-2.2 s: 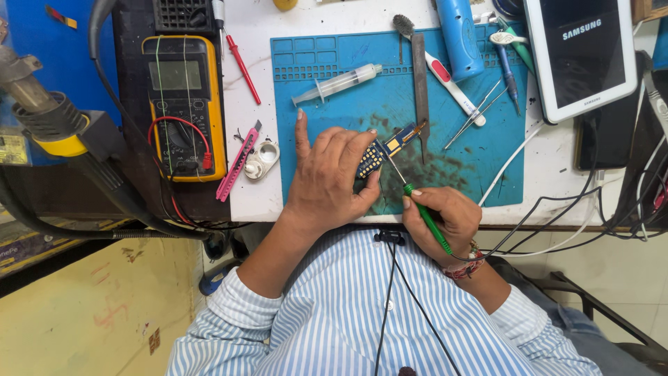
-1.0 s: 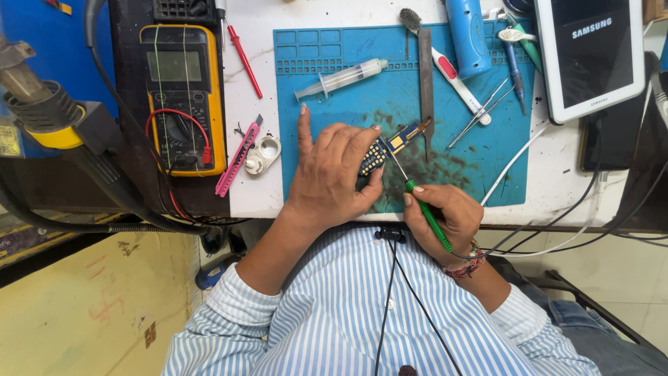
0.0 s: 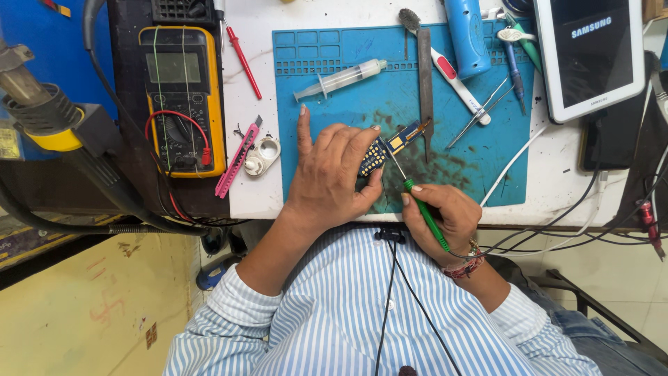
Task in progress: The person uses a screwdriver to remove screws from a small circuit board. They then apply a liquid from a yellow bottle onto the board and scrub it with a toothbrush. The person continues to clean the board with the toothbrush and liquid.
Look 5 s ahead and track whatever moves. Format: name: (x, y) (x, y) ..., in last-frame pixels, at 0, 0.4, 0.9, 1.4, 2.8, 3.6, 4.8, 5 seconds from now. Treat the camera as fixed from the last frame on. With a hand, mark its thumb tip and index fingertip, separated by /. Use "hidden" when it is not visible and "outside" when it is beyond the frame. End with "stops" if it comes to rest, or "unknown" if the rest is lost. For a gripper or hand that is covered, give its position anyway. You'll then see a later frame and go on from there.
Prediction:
green-handled soldering iron: (422, 206) (421, 205) (420, 205) (420, 204) (416, 200) (417, 187) (432, 178) (432, 176)
right hand: (407, 197)/(415, 190) (406, 196)/(415, 189) (406, 196)/(415, 190) (406, 194)/(415, 189) (402, 192)/(412, 184) (403, 182)/(412, 169) (418, 174)/(424, 161) (419, 170)/(426, 157)

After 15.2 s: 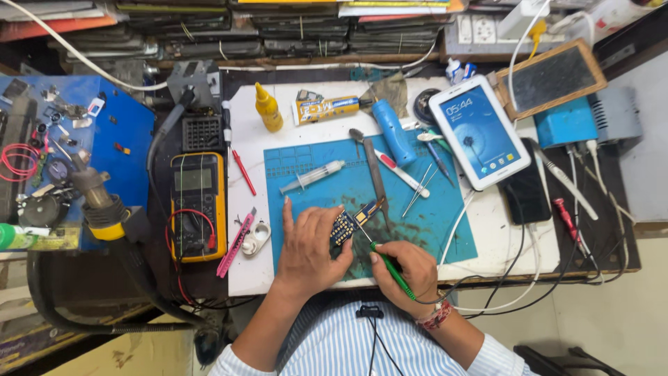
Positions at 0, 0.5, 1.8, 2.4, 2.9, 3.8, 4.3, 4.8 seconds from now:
green-handled soldering iron: (385, 262) (391, 260) (401, 212) (410, 221) (293, 282) (407, 242) (393, 258) (392, 257)
right hand: (375, 257)/(380, 250) (379, 254)/(385, 245) (389, 204)/(394, 198) (394, 200)/(398, 197) (263, 301)/(250, 301) (397, 232)/(395, 224) (381, 251)/(387, 244) (379, 249)/(385, 243)

